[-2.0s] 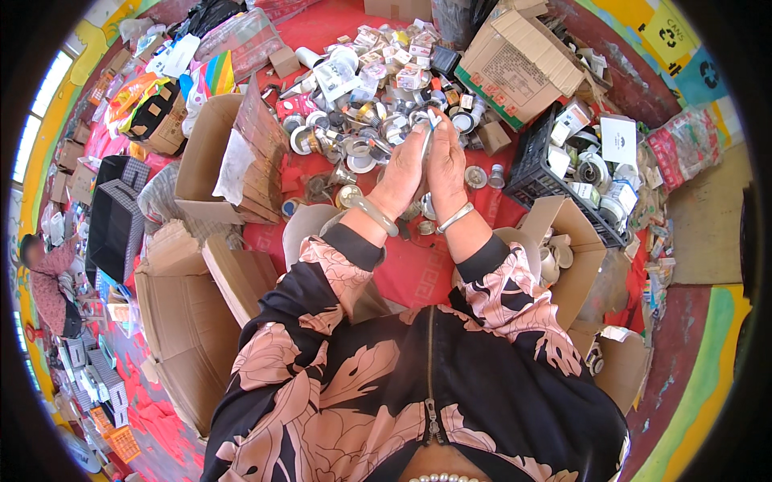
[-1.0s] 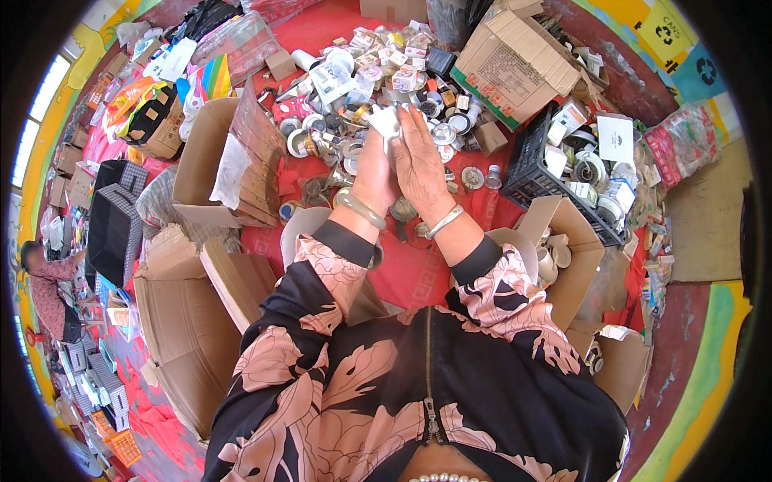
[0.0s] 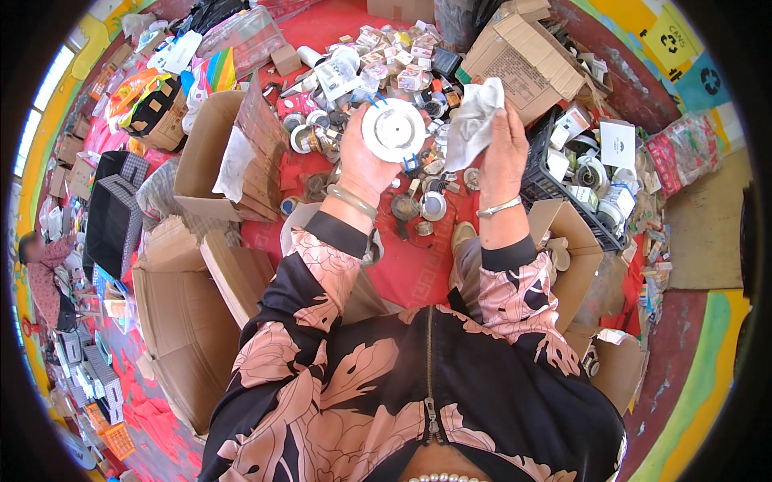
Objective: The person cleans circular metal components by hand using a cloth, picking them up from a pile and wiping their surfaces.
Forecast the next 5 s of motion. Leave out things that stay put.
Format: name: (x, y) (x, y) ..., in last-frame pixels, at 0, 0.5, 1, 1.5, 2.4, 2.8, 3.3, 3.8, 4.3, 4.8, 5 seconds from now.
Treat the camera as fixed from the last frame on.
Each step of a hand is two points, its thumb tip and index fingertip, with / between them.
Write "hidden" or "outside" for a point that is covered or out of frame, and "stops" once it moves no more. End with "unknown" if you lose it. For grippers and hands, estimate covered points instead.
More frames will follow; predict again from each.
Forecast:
white round downlight with blue clips: (393, 130) (388, 130) (405, 145) (401, 141) (381, 142) (396, 140) (433, 113) (413, 117) (388, 128) (394, 121) (410, 142)
white wiping cloth: (472, 122) (423, 119) (419, 114) (427, 107) (404, 125) (407, 128) (448, 129) (440, 152) (400, 118) (408, 115) (431, 96)
left hand: (369, 106)/(406, 99) (361, 108)/(396, 98) (392, 115)/(418, 110) (375, 110)/(407, 102) (367, 116)/(392, 115) (376, 104)/(394, 104) (405, 109)/(434, 107) (377, 99)/(410, 93) (373, 118)/(409, 105) (374, 110)/(405, 101) (398, 116)/(427, 109)
right hand: (495, 112)/(491, 97) (413, 150)/(411, 127) (423, 137)/(425, 114) (427, 141)/(419, 120) (390, 163)/(375, 141) (398, 165)/(396, 132) (420, 135)/(451, 112) (443, 132)/(440, 123) (410, 153)/(403, 123) (403, 157)/(400, 122) (419, 132)/(421, 98)

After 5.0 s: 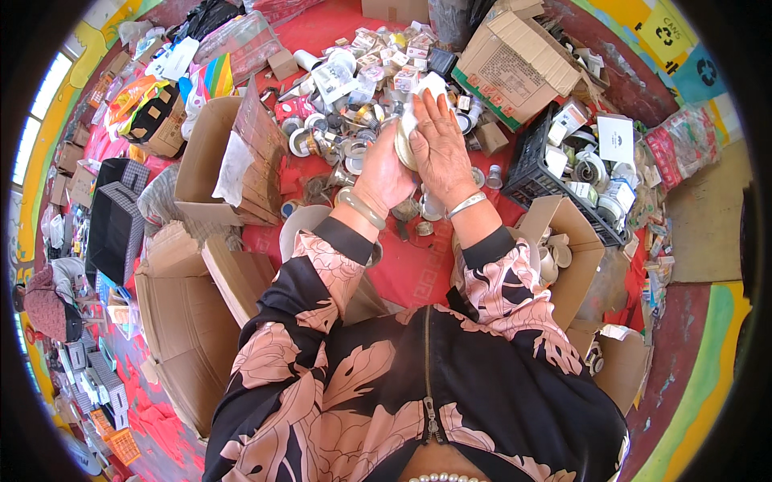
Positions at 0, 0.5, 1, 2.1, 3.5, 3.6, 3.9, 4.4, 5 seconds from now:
white round downlight with blue clips: (407, 142) (401, 138) (383, 137) (396, 125) (422, 124) (422, 125) (425, 131) (432, 167) (427, 147)
white wiping cloth: (426, 96) (416, 108) (400, 115) (415, 113) (461, 136) (460, 135) (449, 156) (465, 181) (450, 171)
left hand: (394, 117)/(423, 110) (389, 116)/(419, 107) (366, 118)/(396, 109) (381, 113)/(409, 105) (406, 122)/(413, 112) (405, 122)/(412, 112) (429, 136)/(427, 118) (433, 173)/(436, 146) (434, 153)/(433, 131)
right hand: (415, 132)/(417, 99) (409, 142)/(415, 106) (386, 169)/(380, 131) (398, 160)/(398, 127) (485, 117)/(470, 112) (481, 116)/(465, 111) (453, 132)/(449, 118) (453, 150)/(446, 141) (460, 128)/(449, 133)

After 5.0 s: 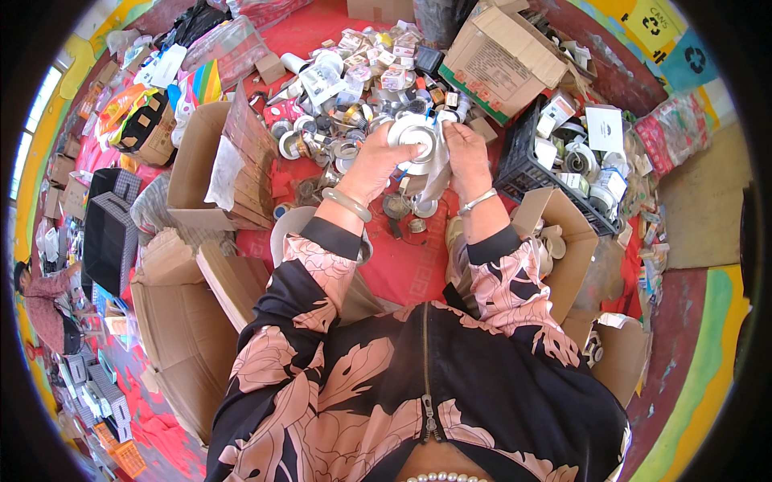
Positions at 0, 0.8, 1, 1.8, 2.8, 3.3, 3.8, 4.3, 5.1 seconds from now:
white round downlight with blue clips: (414, 143) (413, 150) (416, 137) (422, 174) (423, 163) (414, 140) (404, 137) (415, 145) (390, 129)
white wiping cloth: (438, 166) (437, 174) (434, 170) (454, 183) (447, 176) (429, 172) (438, 141) (440, 161) (402, 168)
left hand: (421, 148)/(418, 127) (421, 157)/(420, 136) (419, 150)/(415, 132) (415, 185)/(425, 163) (420, 169)/(417, 146) (422, 145)/(423, 126) (410, 140)/(409, 123) (420, 149)/(421, 129) (365, 112)/(382, 110)
right hand: (446, 123)/(435, 129) (438, 130)/(433, 136) (449, 124)/(439, 133) (440, 161)/(435, 157) (439, 142)/(436, 141) (441, 127)/(439, 133) (450, 121)/(439, 120) (444, 128)/(437, 136) (405, 158)/(406, 158)

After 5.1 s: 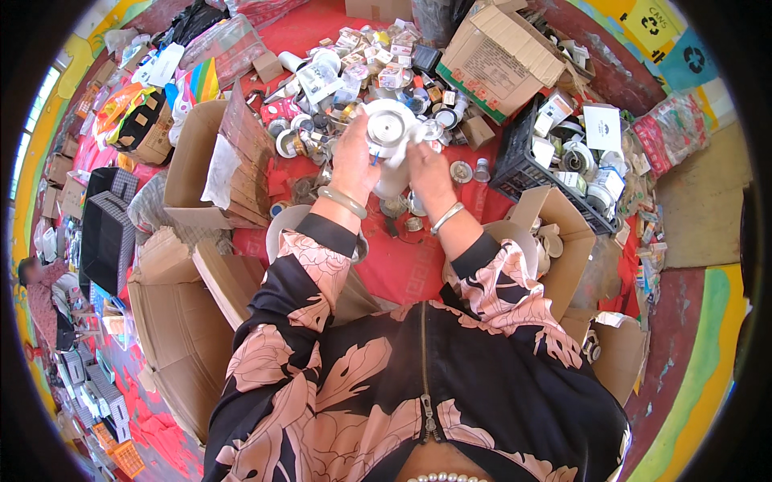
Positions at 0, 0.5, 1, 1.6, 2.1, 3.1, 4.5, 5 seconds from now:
white round downlight with blue clips: (387, 128) (390, 119) (372, 119) (401, 131) (555, 173) hidden hidden hidden
white wiping cloth: (399, 166) (450, 98) (385, 112) (383, 199) (381, 214) (360, 203) (319, 198) (371, 195)
round downlight with finned metal back: (419, 204) (419, 204) (419, 204) (419, 204) (419, 204) (419, 204) (417, 193) (395, 102)
left hand: (362, 110)/(379, 108) (343, 106)/(390, 99) (341, 109)/(382, 108) (398, 148)/(405, 123) (420, 170)/(430, 165) (372, 153)/(379, 154) (292, 142)/(312, 142) (360, 122)/(377, 120)
right hand: (402, 156)/(403, 156) (485, 97)/(487, 80) (376, 154)/(359, 140) (467, 158)/(463, 141) (572, 200)/(570, 192) (502, 286)/(498, 282) (428, 194)/(430, 196) (437, 124)/(432, 109)

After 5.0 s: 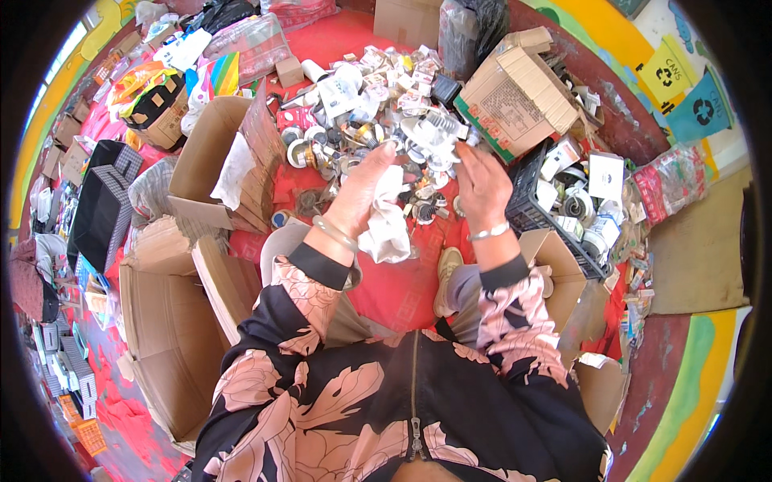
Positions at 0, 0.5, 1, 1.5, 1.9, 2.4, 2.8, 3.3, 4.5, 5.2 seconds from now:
white wiping cloth: (386, 223) (381, 205) (457, 193) (452, 228) (452, 168) (414, 211) (451, 213) (422, 208) (415, 193) (437, 199)
round downlight with finned metal back: (432, 139) (383, 132) (382, 133) (362, 140) (406, 158) (414, 157) (437, 182) (417, 169) (411, 153) (433, 178)
left hand: (389, 149)/(402, 149) (353, 146)/(379, 132) (341, 143)/(376, 111) (309, 134)/(365, 103) (370, 142)/(402, 121) (374, 134)/(401, 129) (401, 150)/(424, 151) (380, 146)/(399, 141) (396, 149)/(400, 137) (421, 181)/(420, 149)
right hand: (459, 162)/(458, 147) (420, 201)/(439, 165) (487, 169)/(477, 164) (459, 172)/(451, 168) (480, 146)/(480, 138) (429, 173)/(435, 166) (451, 171)/(451, 161) (431, 171)/(424, 166) (456, 167)/(451, 164) (451, 178)/(449, 173)

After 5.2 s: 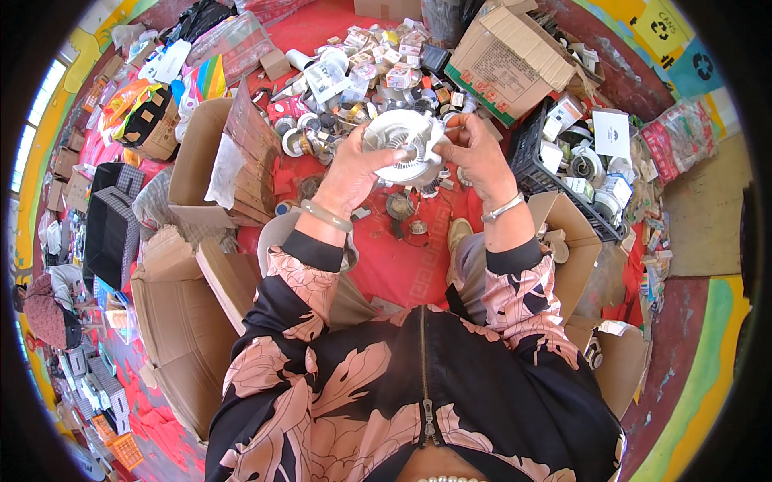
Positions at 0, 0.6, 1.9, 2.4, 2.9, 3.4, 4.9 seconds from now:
white wiping cloth: (426, 170) (441, 154) (427, 180) (451, 142) (434, 163) (453, 165) (415, 170)
round downlight with finned metal back: (403, 147) (410, 158) (415, 198) (415, 141) (409, 145) (410, 149) (421, 204)
left hand: (402, 153)/(400, 121) (409, 169)/(414, 134) (418, 214)/(430, 183) (411, 154)/(409, 129) (411, 164)/(407, 127) (410, 171)/(409, 131) (413, 214)/(429, 171)
right hand: (438, 145)/(435, 141) (437, 145)/(435, 142) (436, 177)/(429, 170) (442, 141)/(440, 131) (443, 158)/(437, 139) (474, 147)/(465, 127) (424, 176)/(420, 169)

